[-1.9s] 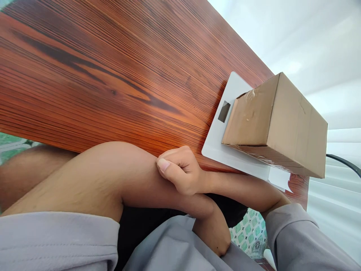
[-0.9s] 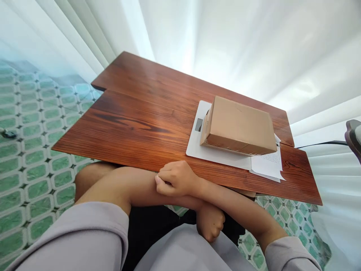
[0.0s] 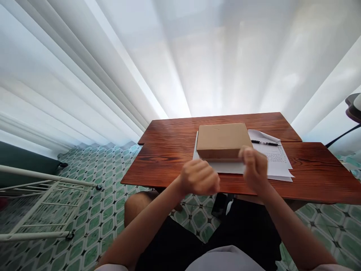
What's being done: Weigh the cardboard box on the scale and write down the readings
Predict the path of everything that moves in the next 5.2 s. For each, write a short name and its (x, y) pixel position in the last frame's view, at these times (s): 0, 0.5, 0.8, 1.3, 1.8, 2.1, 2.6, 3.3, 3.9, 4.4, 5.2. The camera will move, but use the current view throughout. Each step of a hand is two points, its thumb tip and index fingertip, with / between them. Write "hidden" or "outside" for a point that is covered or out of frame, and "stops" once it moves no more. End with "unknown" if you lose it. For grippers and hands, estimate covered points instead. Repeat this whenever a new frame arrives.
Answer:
brown cardboard box: (223, 141) (223, 141) (225, 142) (226, 142) (209, 138) (189, 140) (162, 149) (162, 153) (160, 154) (157, 153) (156, 154)
left hand: (217, 178)/(213, 183) (196, 144)/(188, 137) (200, 144)/(198, 139) (201, 146)/(197, 140) (181, 145)/(179, 138) (161, 150)/(160, 143) (133, 161)/(133, 154) (135, 164)/(134, 158) (135, 166)/(134, 159) (134, 166)/(124, 162) (266, 187)/(272, 183)
right hand: (246, 150)/(245, 166) (256, 145)/(258, 137) (250, 144)/(250, 137) (249, 144)/(250, 137) (229, 142)/(233, 133) (204, 142)/(212, 133) (175, 146)/(184, 137) (173, 150)/(182, 141) (172, 152)/(181, 143) (173, 153)/(181, 141) (266, 138)/(263, 137)

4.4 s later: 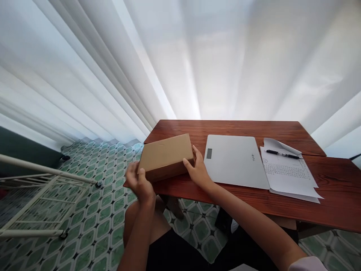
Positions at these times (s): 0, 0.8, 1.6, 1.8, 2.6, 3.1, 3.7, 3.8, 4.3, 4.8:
black pen: (283, 154) (277, 153) (297, 155) (301, 167) (300, 173) (300, 172) (302, 172) (301, 172) (301, 170) (313, 172)
left hand: (142, 170)/(132, 163) (293, 209)/(301, 205) (298, 212)/(302, 203) (296, 213)/(298, 207) (293, 206)/(295, 199) (293, 206)/(296, 200) (294, 206)/(297, 199) stops
right hand: (185, 159)/(193, 146) (287, 149)/(282, 148) (293, 151)/(291, 152) (289, 158)/(292, 161) (279, 166)/(286, 175) (278, 166)/(286, 175) (280, 166)/(286, 174) (280, 165)/(286, 174) (278, 166)/(287, 174) (296, 157)/(298, 159)

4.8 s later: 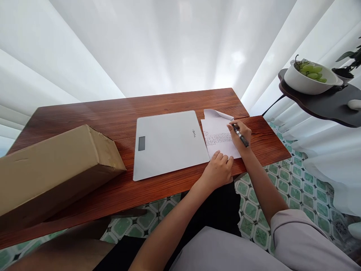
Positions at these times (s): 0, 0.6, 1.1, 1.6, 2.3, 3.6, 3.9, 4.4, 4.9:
brown cardboard box: (56, 175) (56, 175) (56, 175) (56, 175) (56, 175) (52, 177) (49, 178) (51, 176) (33, 169)
black pen: (240, 135) (223, 128) (222, 130) (222, 130) (225, 129) stops
left hand: (228, 167)/(231, 158) (230, 167)/(231, 160) (218, 177)/(220, 171) (99, 182)/(111, 168) outside outside outside outside outside
right hand: (228, 125)/(230, 126) (230, 129)/(229, 125) (230, 127)/(230, 129) (231, 129)/(229, 130) (231, 126)/(234, 128) (86, 158)/(101, 139) (81, 162)/(97, 144) (76, 177)/(97, 144) (85, 173)/(105, 129)

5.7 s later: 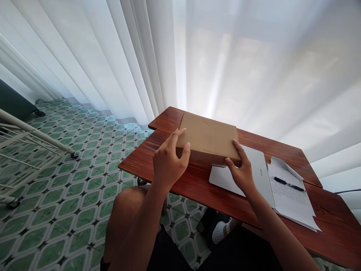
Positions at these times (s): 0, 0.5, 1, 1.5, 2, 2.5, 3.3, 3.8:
brown cardboard box: (208, 139) (225, 146) (248, 146) (265, 155) (268, 159) (269, 162) (265, 161) (285, 163)
left hand: (187, 143)/(185, 130) (207, 157)/(203, 137) (223, 155)/(222, 134) (239, 155)/(237, 141) (241, 158)/(239, 147) (240, 151)/(240, 149) (238, 151)/(238, 149) (252, 166)/(267, 165)
right hand: (225, 157)/(232, 141) (239, 163)/(244, 146) (257, 164)/(263, 147) (274, 170)/(278, 156) (277, 174)/(281, 160) (277, 175)/(281, 161) (274, 174)/(279, 161) (257, 196)/(254, 203)

